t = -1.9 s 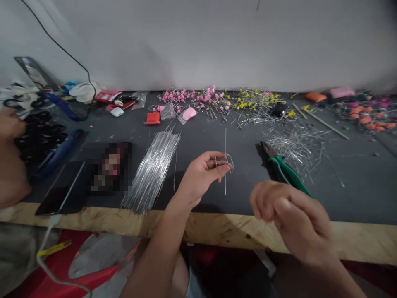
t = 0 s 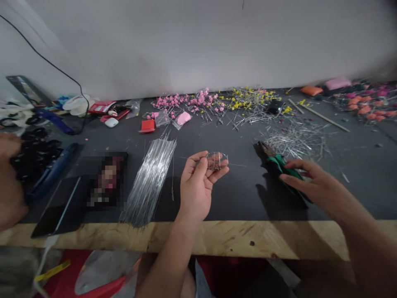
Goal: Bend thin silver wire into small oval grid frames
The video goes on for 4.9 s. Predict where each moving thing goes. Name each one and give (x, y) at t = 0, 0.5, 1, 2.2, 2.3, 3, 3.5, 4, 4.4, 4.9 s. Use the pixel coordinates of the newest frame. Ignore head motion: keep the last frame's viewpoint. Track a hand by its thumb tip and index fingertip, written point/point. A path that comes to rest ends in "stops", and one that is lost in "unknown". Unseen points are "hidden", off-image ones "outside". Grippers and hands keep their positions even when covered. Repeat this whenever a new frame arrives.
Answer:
oval wire grid frame: (216, 161) (240, 177) (218, 174) stops
thin silver wire strand: (214, 162) (233, 175) (232, 171) (225, 150) (226, 148) (228, 146) (234, 154) (226, 155) (223, 157) (217, 150)
green-handled pliers: (281, 168) (281, 168) (281, 168) (274, 163) (276, 160) (257, 183) (254, 182) (244, 182) (241, 183) (247, 179)
left hand: (207, 158)/(206, 156) (236, 169)/(236, 168) (215, 161)/(215, 157) (194, 153)/(193, 153) (195, 152)/(194, 153) (202, 154)/(201, 154) (211, 160)/(211, 160) (220, 158)/(218, 157) (218, 158)/(218, 157) (208, 154)/(206, 154)
right hand: (280, 170)/(283, 166) (254, 192)/(254, 196) (252, 184)/(251, 190) (276, 179)/(279, 169) (277, 174)/(280, 164) (263, 208)/(250, 192) (250, 205)/(242, 192) (240, 206)/(234, 194) (239, 203)/(235, 197) (244, 192)/(241, 189)

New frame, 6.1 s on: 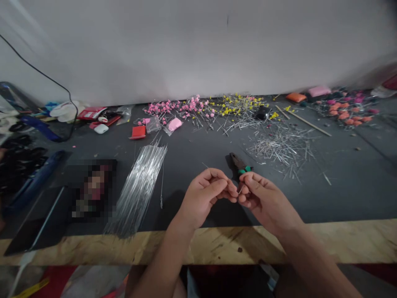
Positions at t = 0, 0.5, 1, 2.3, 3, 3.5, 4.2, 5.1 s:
oval wire grid frame: (208, 182) (208, 182) (208, 182) (209, 185) (226, 182) (234, 183) (227, 183) (226, 185)
thin silver wire strand: (226, 184) (220, 181) (240, 187) (237, 183) (241, 186) (245, 190) (254, 178) (245, 184)
left hand: (229, 181)/(225, 182) (223, 179)/(223, 179) (242, 197)/(246, 200) (208, 189)/(211, 184) (220, 179)/(215, 172) (231, 193)/(223, 180) (225, 191)/(218, 177) (223, 185)/(223, 179)
right hand: (246, 176)/(242, 181) (238, 187)/(238, 194) (268, 158)/(267, 148) (237, 167)/(235, 173) (242, 178)/(241, 184) (247, 180)/(246, 188) (278, 163)/(272, 165) (263, 168)/(261, 172)

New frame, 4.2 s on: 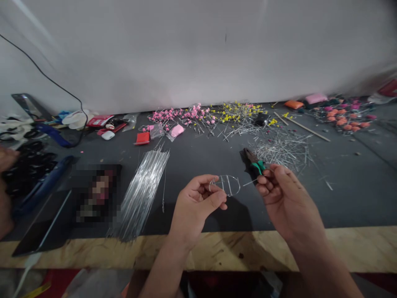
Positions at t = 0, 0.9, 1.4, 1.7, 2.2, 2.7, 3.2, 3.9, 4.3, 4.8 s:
oval wire grid frame: (226, 185) (225, 187) (217, 184) (209, 183) (217, 184) (219, 181) (220, 181) (226, 185) (221, 188) (217, 188)
thin silver wire strand: (253, 181) (244, 187) (237, 198) (243, 187) (251, 177) (244, 179) (241, 179) (241, 184) (236, 188) (227, 192)
left hand: (225, 193)/(218, 180) (223, 188)/(223, 182) (223, 186)/(218, 173) (212, 179)/(205, 174) (214, 180)/(205, 178) (215, 181)/(213, 172) (214, 184)/(213, 172) (218, 185)/(217, 177) (216, 184)/(213, 181) (212, 183)/(209, 180)
right hand: (275, 166)/(270, 168) (261, 171)/(259, 175) (247, 179)/(245, 182) (260, 172)/(257, 174) (262, 171)/(262, 171) (256, 173)/(256, 173) (258, 173)/(258, 174) (254, 180)/(254, 181) (249, 189)/(248, 187) (241, 196)/(241, 194)

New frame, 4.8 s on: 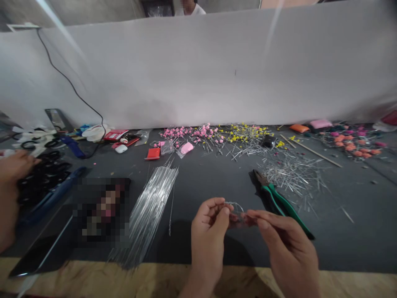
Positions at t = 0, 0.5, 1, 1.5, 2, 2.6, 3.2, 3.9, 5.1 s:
oval wire grid frame: (234, 212) (241, 214) (245, 211) (246, 206) (242, 199) (241, 190) (234, 190) (230, 195) (231, 197)
thin silver wire strand: (244, 217) (247, 215) (250, 214) (250, 213) (246, 207) (244, 196) (236, 197) (233, 202) (235, 204)
left hand: (227, 206)/(223, 202) (233, 209)/(230, 203) (235, 210)/(234, 206) (236, 205)/(236, 205) (234, 199)/(233, 197) (233, 192)/(230, 184) (227, 190)/(225, 183) (223, 196)/(223, 190) (224, 197)/(223, 193)
right hand: (259, 224)/(260, 221) (259, 214)/(258, 213) (266, 210)/(265, 211) (261, 204)/(260, 210) (255, 201)/(250, 204) (254, 191)/(250, 192) (244, 191)/(240, 193) (241, 198)/(240, 197) (243, 201)/(242, 198)

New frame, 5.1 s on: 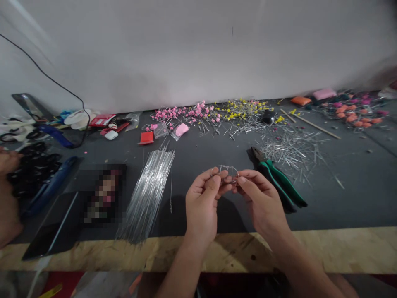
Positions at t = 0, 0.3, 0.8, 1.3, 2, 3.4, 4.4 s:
oval wire grid frame: (227, 175) (228, 174) (226, 174) (226, 175) (223, 174) (228, 178) (227, 185)
thin silver wire strand: (231, 181) (231, 182) (230, 181) (229, 181) (226, 180) (230, 183) (225, 193)
left hand: (220, 176)/(219, 172) (220, 176)/(219, 171) (219, 176)/(217, 172) (219, 176)/(217, 173) (215, 175)/(213, 172) (224, 184)/(221, 179) (224, 182)/(224, 181)
right hand: (239, 177)/(238, 175) (238, 177)/(239, 177) (237, 177)/(237, 179) (236, 177)/(235, 180) (233, 178)/(233, 174) (233, 178)/(238, 185) (239, 200)/(230, 203)

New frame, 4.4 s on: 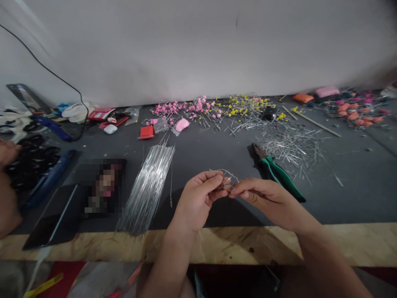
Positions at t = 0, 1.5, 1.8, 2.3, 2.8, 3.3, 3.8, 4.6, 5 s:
thin silver wire strand: (226, 187) (226, 187) (226, 187) (228, 185) (227, 180) (224, 175) (225, 175) (229, 177) (227, 177)
left hand: (224, 176)/(225, 176) (222, 175)/(219, 173) (221, 174)/(219, 172) (222, 174)/(220, 171) (226, 174)/(223, 172) (224, 173)/(220, 166) (224, 173)/(222, 168) (235, 178)/(231, 176) (233, 178)/(229, 176)
right hand: (239, 194)/(230, 197) (230, 193)/(228, 186) (231, 188)/(229, 186) (230, 186)/(229, 189) (231, 182)/(229, 186) (233, 181)/(229, 184) (237, 178)/(234, 184) (238, 180)/(238, 189) (237, 179)/(236, 188)

